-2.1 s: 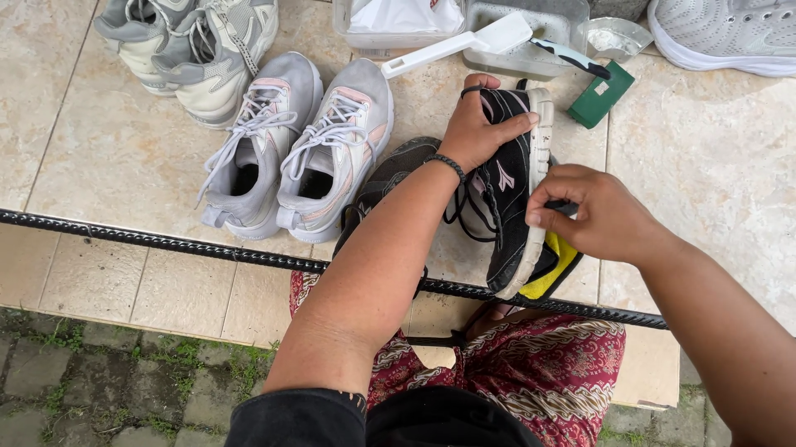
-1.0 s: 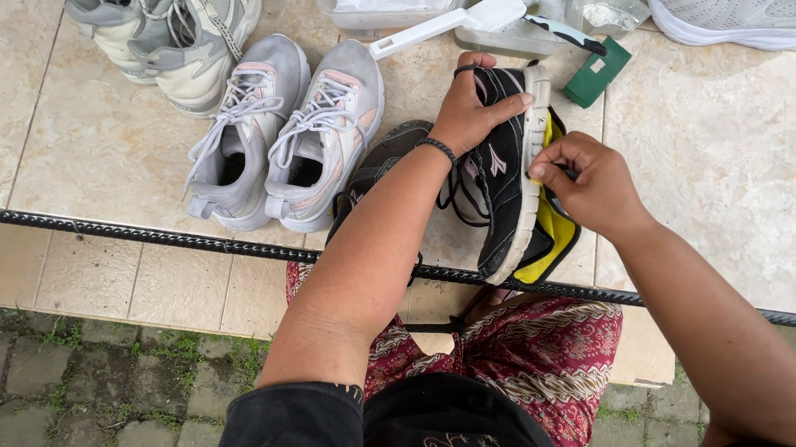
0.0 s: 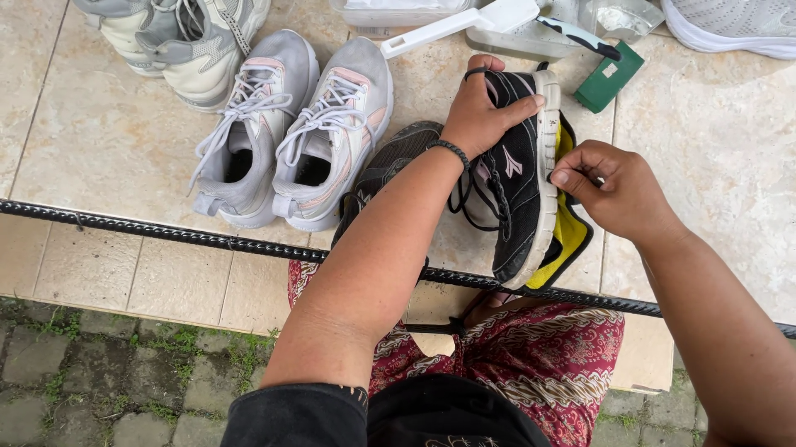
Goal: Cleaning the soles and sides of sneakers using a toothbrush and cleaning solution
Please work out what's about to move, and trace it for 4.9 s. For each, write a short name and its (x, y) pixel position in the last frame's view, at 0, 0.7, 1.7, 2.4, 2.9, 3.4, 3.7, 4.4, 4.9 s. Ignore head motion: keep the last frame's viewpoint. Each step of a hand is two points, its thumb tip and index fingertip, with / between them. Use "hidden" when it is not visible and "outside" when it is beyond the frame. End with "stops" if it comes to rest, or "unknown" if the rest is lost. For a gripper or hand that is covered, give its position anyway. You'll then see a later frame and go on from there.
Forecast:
black sneaker with white sole and pink logo: (522, 176) (526, 177) (526, 176) (528, 168) (525, 160) stops
yellow and grey cloth: (567, 230) (571, 229) (569, 238) (574, 192) (580, 161) (582, 161) (582, 173) (590, 177) (587, 189)
left hand: (540, 101)/(503, 73) (540, 101)/(502, 72) (539, 100)/(501, 73) (532, 88)/(491, 66) (527, 81)/(485, 62) stops
right hand: (555, 173)/(557, 176) (552, 171)/(556, 175) (554, 202)/(556, 206) (545, 241)/(548, 243) (552, 210)/(557, 211) (566, 205)/(570, 203) (544, 261)/(545, 259) (634, 213)/(644, 208) (595, 258)/(607, 224)

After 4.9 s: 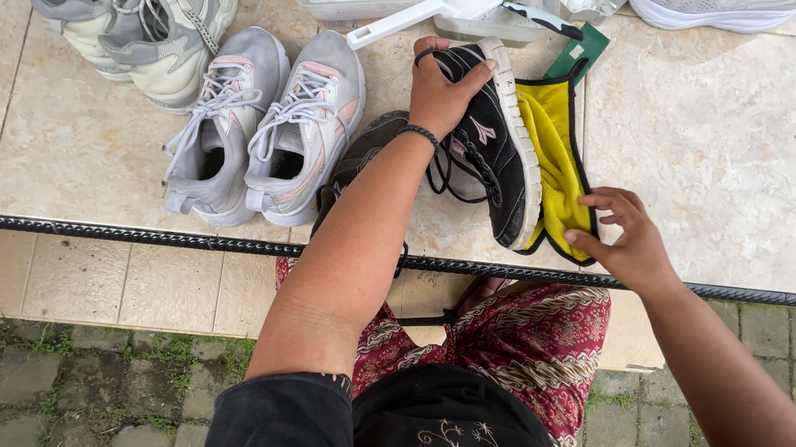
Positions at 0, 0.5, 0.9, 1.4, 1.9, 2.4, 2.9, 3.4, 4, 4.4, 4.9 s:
black sneaker with white sole and pink logo: (499, 144) (503, 142) (530, 127) (588, 101) (579, 111) (562, 100) (519, 105) stops
yellow and grey cloth: (555, 168) (540, 192) stops
left hand: (489, 65)/(449, 49) (486, 61)/(443, 51) (495, 65)/(468, 41) (496, 81)/(485, 18) (459, 52)/(473, 53) (534, 158)/(522, 35) (522, 157)/(519, 47) (521, 160)/(518, 50) (525, 154)/(517, 41) stops
right hand: (569, 236)/(579, 203) (495, 250)/(550, 166) (540, 205)/(603, 129) (668, 128)/(701, 100) (644, 167)/(672, 145) (593, 162)/(659, 120) (600, 56)/(583, 55) (569, 13)/(570, 16) (564, 31)/(574, 15) (562, 31)/(565, 25) (559, 36)/(564, 30)

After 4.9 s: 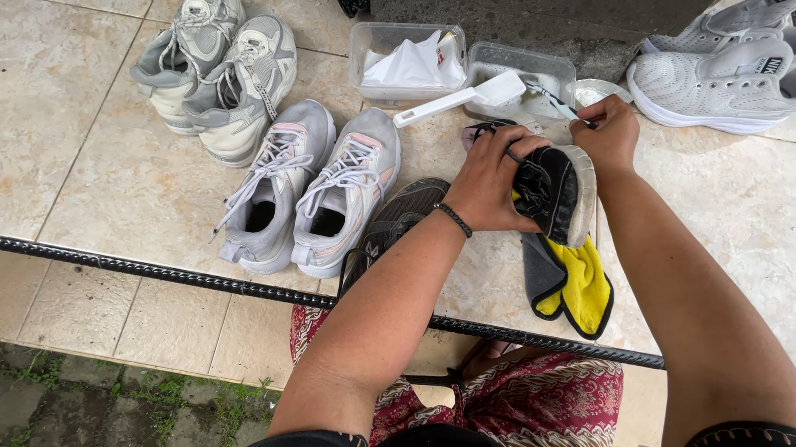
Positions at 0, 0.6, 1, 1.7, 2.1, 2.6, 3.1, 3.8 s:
black sneaker with white sole and pink logo: (549, 186) (539, 175) (539, 175) (539, 178) (538, 178) (538, 176) (539, 178) (537, 169)
white and dark blue toothbrush: (560, 106) (606, 85) (571, 122) (576, 128) (608, 105) (587, 126) (591, 143) (601, 244)
left hand: (550, 228)/(548, 134) (548, 220)/(537, 132) (546, 221)/(539, 134) (548, 221)/(538, 132) (546, 218)/(537, 130) (545, 219)/(537, 133) (548, 222)/(532, 128) (548, 209)/(530, 123)
right hand: (578, 125)/(582, 120) (602, 132)/(613, 109) (584, 156)/(589, 138) (590, 162)/(594, 145) (605, 150)/(616, 131) (593, 165)/(597, 145) (596, 189)/(595, 171) (603, 304)/(616, 268)

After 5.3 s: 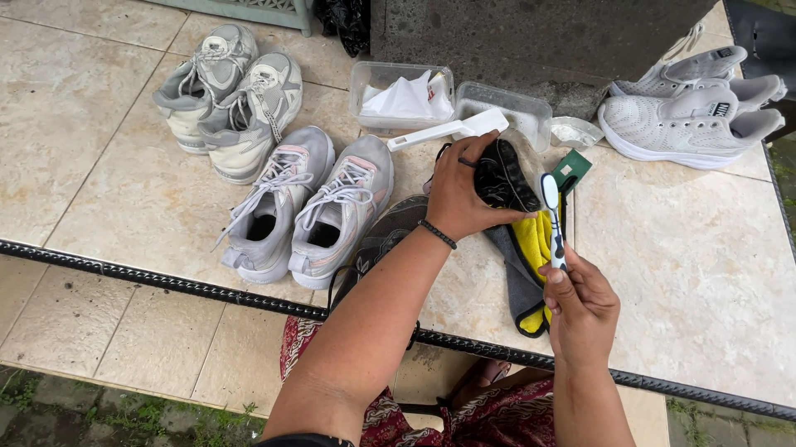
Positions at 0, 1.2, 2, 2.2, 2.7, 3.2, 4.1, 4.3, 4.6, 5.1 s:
black sneaker with white sole and pink logo: (504, 174) (503, 173) (498, 165) (500, 165) (515, 174) (525, 176) (522, 168) (518, 169) (515, 162) (515, 162)
white and dark blue toothbrush: (556, 231) (543, 230) (536, 226) (552, 241) (574, 243) (567, 229) (566, 201) (561, 235) (559, 210) (561, 219)
left hand: (534, 213)/(499, 124) (530, 215)/(498, 123) (523, 206)/(486, 127) (527, 209)/(483, 128) (532, 223)/(504, 122) (546, 228)/(519, 118) (544, 221)/(516, 113) (542, 222)/(513, 113) (541, 215)/(507, 108) (540, 213)/(507, 110)
right hand: (554, 272)/(564, 248) (543, 267)/(554, 244) (537, 263)/(547, 237) (554, 286)/(565, 259) (581, 288)/(579, 263) (573, 265)/(575, 241) (565, 240)/(571, 219) (562, 272)/(567, 250) (560, 248)/(567, 226) (558, 256)/(567, 235)

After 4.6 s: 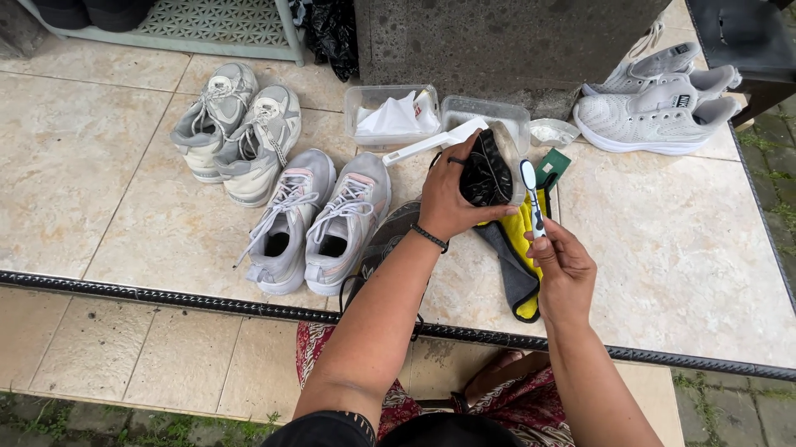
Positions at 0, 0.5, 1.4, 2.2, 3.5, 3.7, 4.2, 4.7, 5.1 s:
yellow and grey cloth: (516, 252) (516, 252) (516, 252) (525, 240) (541, 258) (549, 231) (496, 237) (492, 239) (494, 244)
white and dark blue toothbrush: (535, 206) (537, 214) (565, 187) (541, 242) (636, 222) (677, 160) (574, 100) (579, 113) (606, 119)
left hand: (517, 212)/(479, 124) (516, 211)/(479, 125) (520, 214)/(481, 125) (509, 198)/(454, 131) (510, 201)/(451, 128) (509, 204)/(457, 133) (496, 197)/(462, 133) (499, 195)/(466, 135) (506, 201)/(468, 133)
right hand: (538, 240)/(543, 220) (538, 246)/(544, 227) (569, 220)/(570, 205) (516, 280)/(526, 269) (579, 257)/(605, 264) (584, 197)/(614, 206) (492, 148)/(535, 155) (492, 158)/(532, 162) (501, 166)/(539, 169)

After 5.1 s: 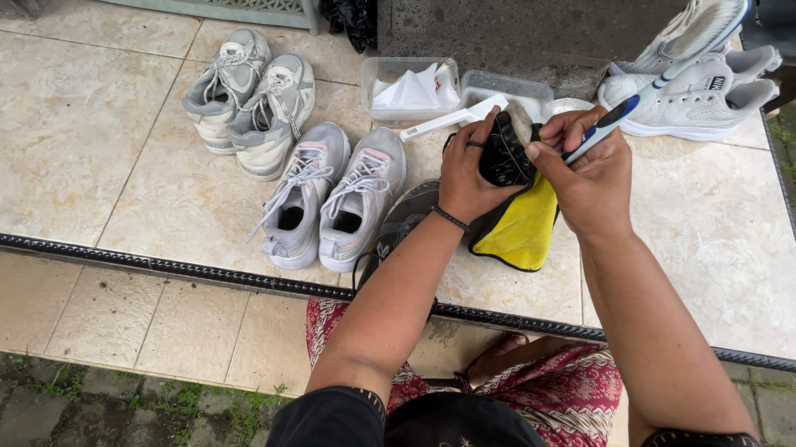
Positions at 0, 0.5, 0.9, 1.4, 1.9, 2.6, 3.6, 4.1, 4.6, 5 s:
black sneaker with white sole and pink logo: (507, 148) (503, 142) (504, 146) (507, 142) (508, 140) (511, 148) (512, 168) (523, 176) stops
yellow and grey cloth: (520, 221) (523, 205) (518, 210) (521, 210) (519, 210) (538, 213) (523, 249) stops
white and dark blue toothbrush: (647, 92) (689, 105) (647, 109) (673, 122) (671, 124) (723, 137) (621, 143) (614, 155) (615, 157) (610, 178)
left hand: (527, 180)/(493, 106) (512, 175)/(487, 108) (516, 169)/(492, 107) (520, 173)/(488, 104) (517, 170)/(486, 103) (533, 187)/(489, 111) (526, 197)/(532, 137) (530, 205)/(525, 186) (527, 195)/(532, 166) (525, 201)/(506, 179)
right hand: (528, 141)/(569, 145) (568, 142)/(608, 146) (534, 142)/(571, 155) (544, 143)/(588, 160) (541, 146)/(582, 158) (598, 164)/(635, 167) (642, 161)/(634, 151) (609, 147)/(627, 156) (609, 147)/(625, 160) (602, 168)/(618, 183)

